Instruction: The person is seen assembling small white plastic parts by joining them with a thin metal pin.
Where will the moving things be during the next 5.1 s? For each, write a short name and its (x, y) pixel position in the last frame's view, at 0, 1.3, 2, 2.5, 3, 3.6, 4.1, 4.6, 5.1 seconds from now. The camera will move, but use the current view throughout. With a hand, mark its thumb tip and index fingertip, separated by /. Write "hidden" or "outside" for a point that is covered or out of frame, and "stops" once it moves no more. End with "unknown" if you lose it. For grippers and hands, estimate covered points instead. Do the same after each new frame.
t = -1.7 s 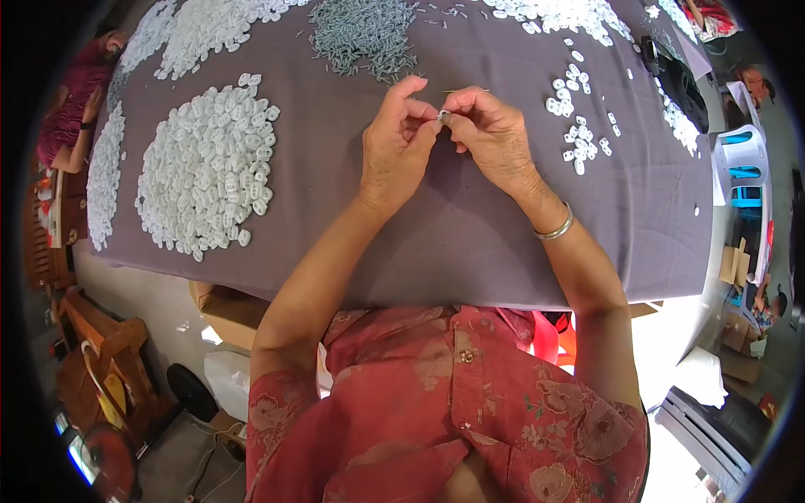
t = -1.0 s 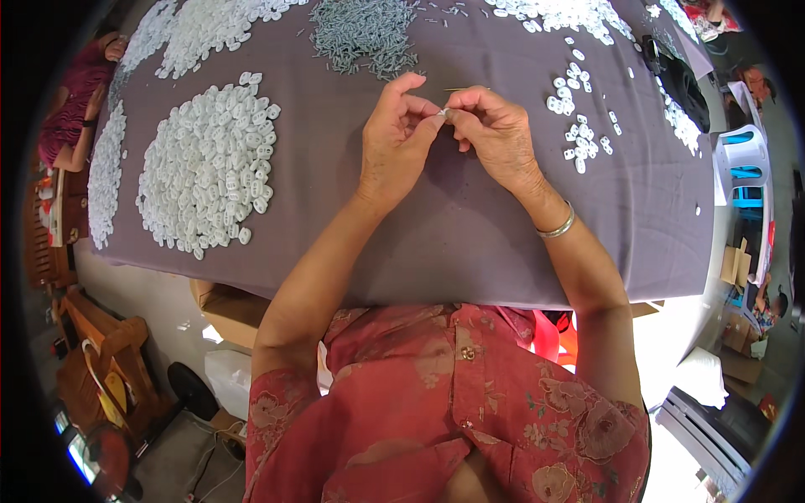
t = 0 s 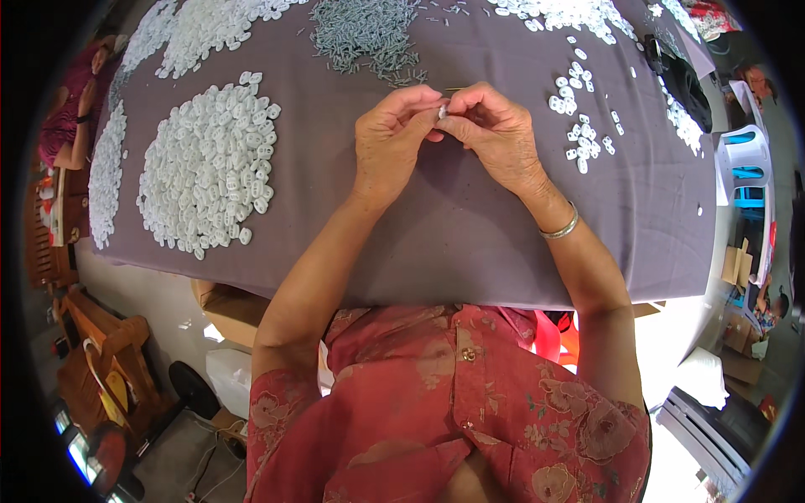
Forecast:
small white plastic buckle piece: (441, 112) (440, 111) (438, 109) (419, 96) (419, 103) (421, 102) (426, 106) stops
white two-hole plastic piece: hidden hidden (460, 119) (478, 126) stops
left hand: (434, 108)/(435, 93) (430, 107)/(434, 96) (432, 114)/(429, 98) (412, 99)/(409, 81) (415, 105)/(409, 85) (415, 105)/(409, 85) (421, 108)/(413, 88) stops
right hand: (447, 116)/(452, 110) (449, 111)/(447, 109) (461, 106)/(459, 107) (476, 106)/(476, 99) (475, 122)/(473, 113) (550, 103)/(555, 92) (523, 90)/(518, 91) (519, 93)/(511, 88) (516, 90)/(518, 82)

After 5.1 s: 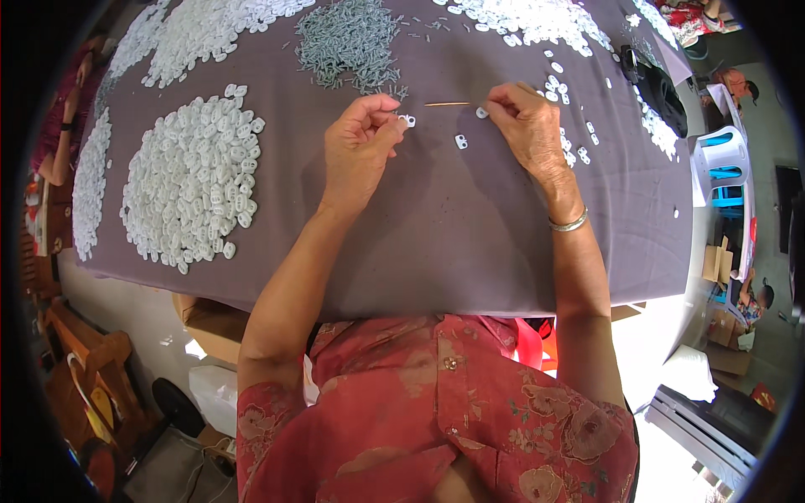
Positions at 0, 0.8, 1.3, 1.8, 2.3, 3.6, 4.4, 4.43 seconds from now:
small white plastic buckle piece: (407, 121) (397, 110) (370, 97) (374, 97) (375, 97) (409, 115) (412, 123) (411, 123)
thin grey pin: hidden hidden hidden hidden (408, 92) (406, 105) (405, 115) (405, 115)
left hand: (405, 123)/(398, 105) (394, 116)/(388, 96) (366, 102)/(359, 85) (368, 100)/(359, 86) (369, 100)/(362, 86) (403, 117)/(396, 95) (408, 125)/(396, 96) (408, 125)/(394, 96)
right hand: (493, 104)/(495, 96) (496, 116)/(484, 105) (466, 86)/(462, 81) (409, 87)/(410, 82) (416, 91)/(419, 92) (414, 98)/(409, 103) (416, 107)/(414, 112) (416, 107)/(414, 112)

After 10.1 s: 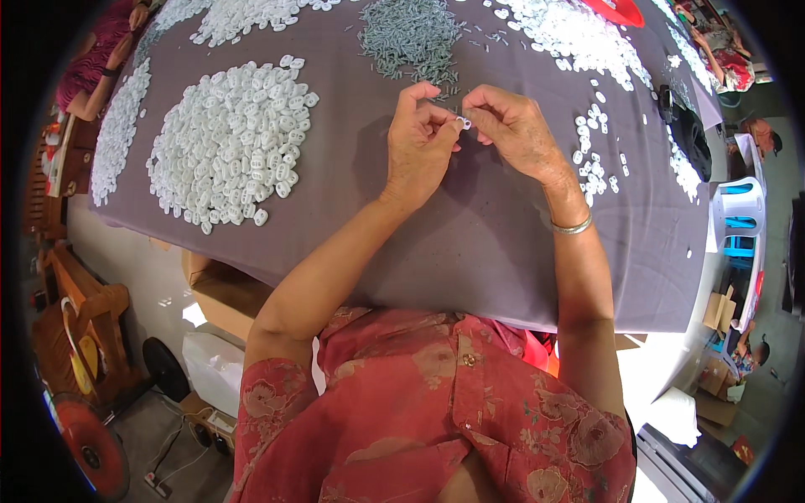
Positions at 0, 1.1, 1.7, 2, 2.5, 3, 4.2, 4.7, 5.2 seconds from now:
small white plastic buckle piece: (464, 122) (448, 109) (444, 106) (448, 113) (454, 114) (466, 121) (469, 127) (465, 126) (461, 125)
left hand: (458, 123)/(438, 93) (443, 110)/(420, 88) (439, 110)/(418, 87) (440, 117)/(422, 94) (448, 116)/(429, 95) (461, 123)/(442, 100) (465, 128)/(446, 98) (461, 126)/(442, 98) (458, 124)/(436, 99)
right hand: (470, 110)/(470, 115) (483, 127)/(479, 121) (491, 136)/(493, 128) (478, 147)/(482, 139) (490, 150)/(495, 141) (501, 123)/(499, 124) (476, 114)/(472, 119) (472, 113)/(472, 117) (469, 113)/(472, 118)

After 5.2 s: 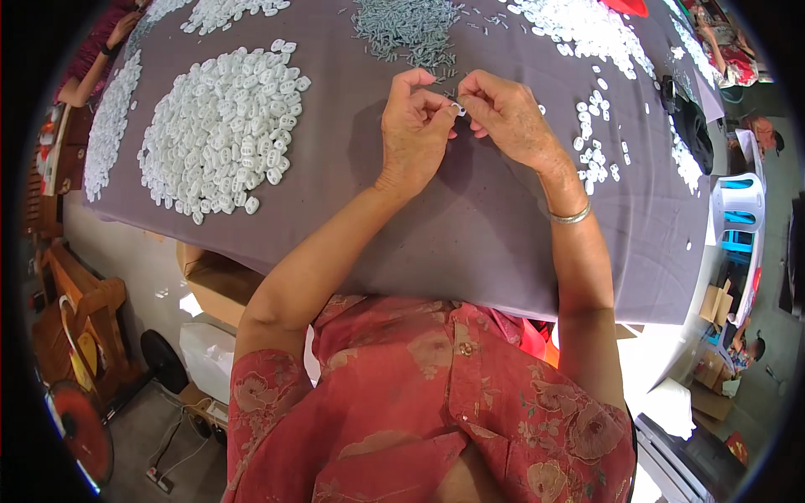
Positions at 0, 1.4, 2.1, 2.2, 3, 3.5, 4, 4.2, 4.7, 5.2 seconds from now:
small white plastic buckle piece: (458, 109) (459, 105) (455, 100) (455, 101) (455, 105) (456, 108) (422, 83) (414, 79) stops
white oval plastic buckle frame: hidden hidden hidden (588, 188) (578, 188) (544, 169) (576, 207) hidden hidden hidden
left hand: (455, 108)/(433, 82) (454, 106)/(433, 80) (450, 102)/(429, 75) (448, 102)/(430, 77) (450, 105)/(434, 80) (450, 110)/(435, 81) (418, 90)/(408, 61) (408, 83)/(401, 59) (402, 77)/(395, 57) (405, 80)/(403, 60)
right hand: (466, 96)/(469, 102) (530, 102)/(525, 103) (585, 113)/(578, 108) (605, 129)/(599, 123) (580, 185)/(587, 177) (548, 170)/(551, 163) (574, 202)/(574, 197) (579, 196)/(581, 191) (577, 193)/(580, 190) (589, 208)/(586, 202)

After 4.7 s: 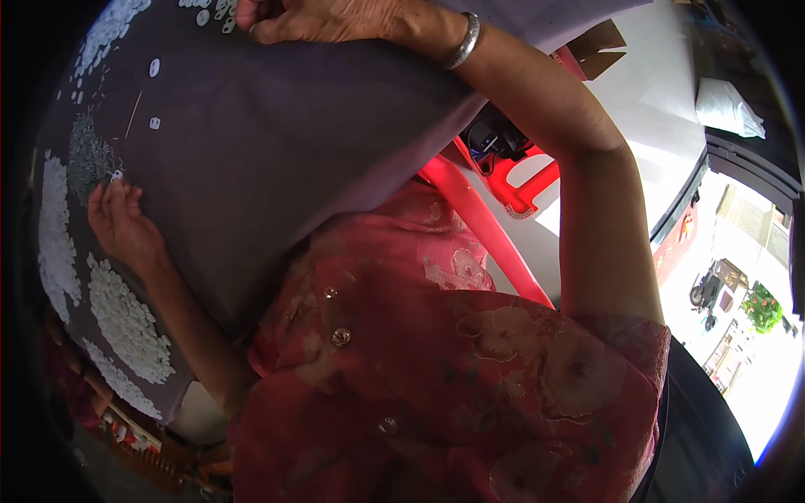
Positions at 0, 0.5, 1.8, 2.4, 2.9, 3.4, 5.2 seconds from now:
small white plastic buckle piece: (117, 175) (119, 171) (132, 155) (136, 152) (136, 152) hidden (130, 158)
white oval plastic buckle frame: hidden hidden (117, 144) (117, 145) (116, 150) (114, 152) (111, 163)
left hand: (115, 186)/(103, 184) (117, 184)/(105, 179) (130, 162)/(115, 165) (135, 157)/(119, 161) (136, 156)/(120, 160) unknown
right hand: (266, 25)/(260, 21) (284, 16)/(279, 16) (127, 125)/(127, 129) (129, 124)/(125, 129) (127, 127)/(123, 132) (126, 128)/(121, 134) (124, 136)/(118, 145)

